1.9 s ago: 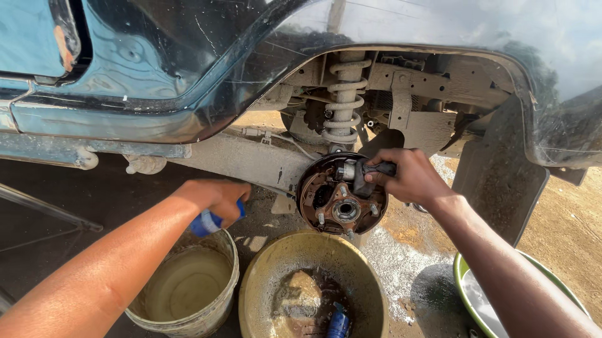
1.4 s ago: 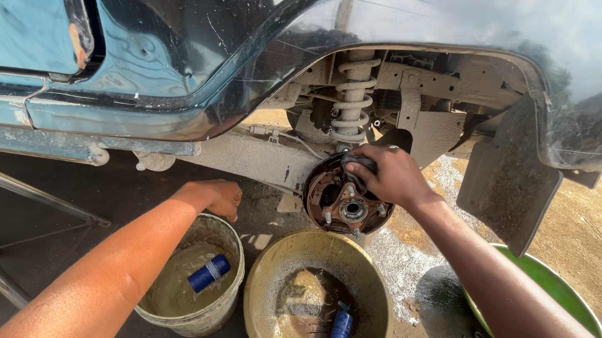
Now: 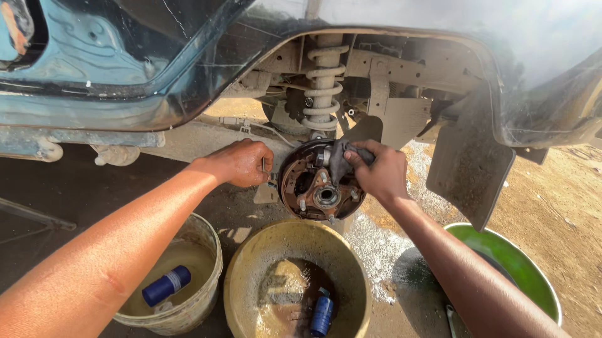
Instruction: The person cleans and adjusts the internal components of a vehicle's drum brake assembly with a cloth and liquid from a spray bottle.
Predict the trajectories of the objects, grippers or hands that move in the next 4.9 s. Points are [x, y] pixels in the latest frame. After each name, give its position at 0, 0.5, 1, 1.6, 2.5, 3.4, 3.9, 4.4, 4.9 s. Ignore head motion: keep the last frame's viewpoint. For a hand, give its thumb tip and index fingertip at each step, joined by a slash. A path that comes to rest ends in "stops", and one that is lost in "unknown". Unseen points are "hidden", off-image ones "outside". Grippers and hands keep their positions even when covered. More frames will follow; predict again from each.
dark grey cloth: [344, 161] [365, 219] [331, 264] [325, 273] [321, 266] [324, 265] [318, 251] [363, 222] [365, 178]
left hand: [266, 180]/[264, 170] [290, 174]/[278, 165] [320, 161]/[307, 149] [321, 149]/[310, 138] [323, 150]/[313, 134] [322, 149]/[304, 135] [317, 151]/[301, 135] [321, 149]/[306, 137] [324, 164]/[306, 148]
right hand: [348, 155]/[354, 147] [376, 217]/[366, 204] [332, 260]/[327, 253] [335, 281]/[333, 272] [329, 275]/[322, 272] [322, 277]/[323, 278] [318, 257]/[311, 252] [368, 228]/[353, 223] [364, 156]/[351, 144]

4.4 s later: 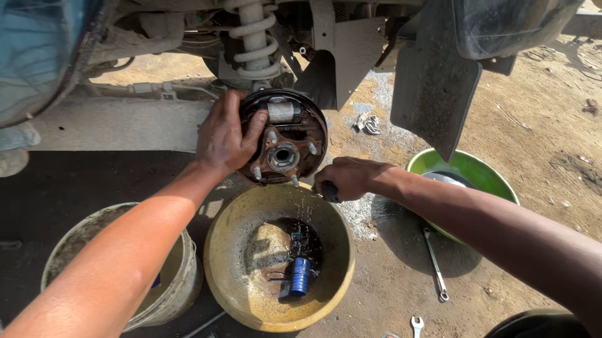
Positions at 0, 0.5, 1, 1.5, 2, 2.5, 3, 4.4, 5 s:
dark grey cloth: [328, 191] [318, 145] [310, 135] [292, 137] [306, 138] [268, 127] [314, 153] [316, 164] [316, 156]
left hand: [263, 115]/[245, 102] [269, 133]/[248, 115] [263, 135]/[245, 120] [261, 133]/[241, 108] [255, 142]/[253, 115] [237, 151]/[232, 140] [254, 144]/[229, 143] [257, 144]/[234, 143] [258, 143]/[235, 142]
right hand: [334, 197]/[318, 193] [312, 118]/[295, 105] [309, 147]/[305, 117] [283, 130]/[277, 123] [303, 136]/[301, 118] [253, 131]/[265, 116] [321, 155]/[326, 147] [327, 159]/[332, 159] [331, 140]/[334, 140]

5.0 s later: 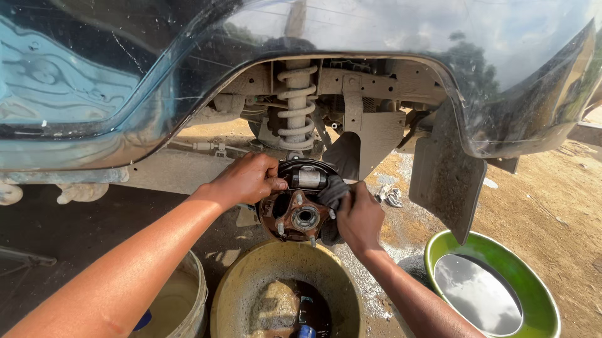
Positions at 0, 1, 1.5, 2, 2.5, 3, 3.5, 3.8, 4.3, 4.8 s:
dark grey cloth: [333, 202] [332, 237] [309, 181] [333, 211] [331, 228] [287, 134] [258, 174] [273, 170] [282, 167] [274, 174]
left hand: [287, 187]/[268, 185] [287, 188]/[267, 185] [285, 184]/[267, 183] [282, 184]/[265, 184] [283, 185]/[265, 183] [270, 169]/[263, 170] [257, 189]/[256, 170] [288, 188]/[269, 164] [284, 178]/[283, 161] [275, 170]/[270, 170]
right hand: [347, 190]/[350, 190] [353, 202]/[335, 208] [329, 173]/[331, 173] [340, 229]/[337, 215] [342, 203]/[324, 210] [303, 155]/[302, 148] [267, 176]/[252, 152] [282, 168]/[264, 144] [314, 160]/[317, 159] [305, 167]/[308, 153]

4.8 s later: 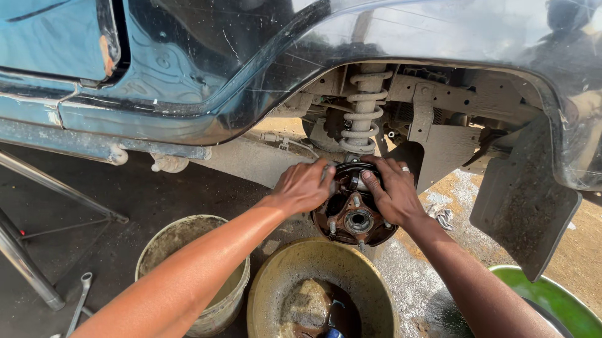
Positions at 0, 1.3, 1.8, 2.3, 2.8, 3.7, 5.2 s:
dark grey cloth: [329, 177] [325, 187] [326, 181] [339, 170] [316, 196] [326, 184] [329, 195]
left hand: [332, 173]/[325, 172] [326, 176]/[318, 201] [336, 182]/[324, 182] [351, 169]/[333, 170] [318, 198]/[313, 198] [325, 181]/[315, 180] [314, 200]/[309, 191]

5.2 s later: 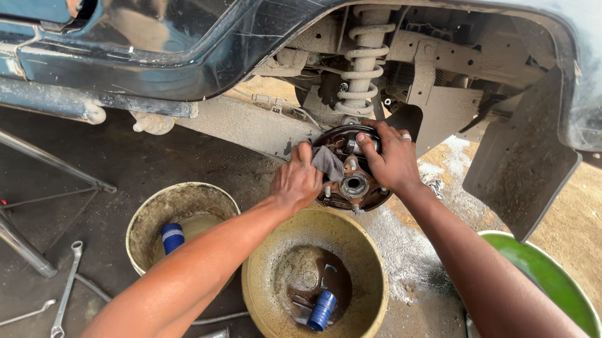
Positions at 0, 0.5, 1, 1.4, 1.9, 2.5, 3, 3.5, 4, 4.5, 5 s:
dark grey cloth: [327, 162] [356, 144] [315, 158] [346, 144] [315, 176] [294, 180] [339, 146] [329, 145] stops
left hand: [312, 167]/[306, 158] [345, 138]/[349, 127] [305, 162]/[299, 152] [344, 134]/[332, 136] [306, 175]/[300, 171] [294, 173]/[297, 174] [329, 151]/[335, 133] [324, 152]/[324, 142] [310, 145]/[315, 142] [314, 145]/[315, 138] [318, 145]/[318, 135]
right hand: [361, 136]/[368, 123] [368, 139]/[370, 123] [362, 135]/[371, 126] [361, 136]/[368, 126] [360, 139]/[367, 129] [359, 138]/[366, 129] [370, 134]/[371, 124] [369, 198]/[379, 195] [331, 219]/[330, 215] [347, 200]/[358, 159] [347, 192]/[347, 161]

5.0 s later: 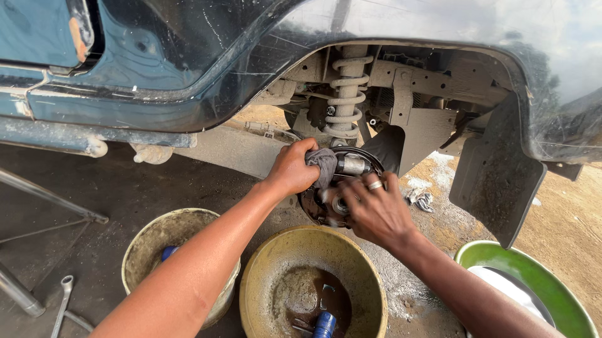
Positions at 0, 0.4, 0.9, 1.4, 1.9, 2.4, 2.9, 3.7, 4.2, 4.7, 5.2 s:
dark grey cloth: [322, 165] [321, 164] [322, 163] [338, 174] [338, 171] [381, 171] [350, 175] [366, 176] [358, 175] [376, 179] [347, 167]
rusty four-stud wheel hub: [341, 204] [341, 204] [342, 200] [344, 209] [353, 206] stops
left hand: [316, 165]/[315, 155] [319, 164]/[313, 156] [314, 166]/[313, 155] [319, 182]/[338, 167] [318, 183]/[325, 158] [358, 197]/[388, 169] [339, 180]/[353, 159] [349, 174]/[358, 162] [345, 183]/[349, 165] [361, 179]/[363, 169] [329, 168]/[341, 156]
right hand: [345, 208]/[344, 179] [342, 210]/[346, 182] [343, 218]/[349, 189] [341, 201]/[348, 180] [379, 176]/[380, 172] [397, 187]/[394, 156] [369, 172]/[363, 164] [382, 176]/[375, 169] [384, 172]/[371, 163] [381, 179]/[388, 173] [359, 163]/[355, 158]

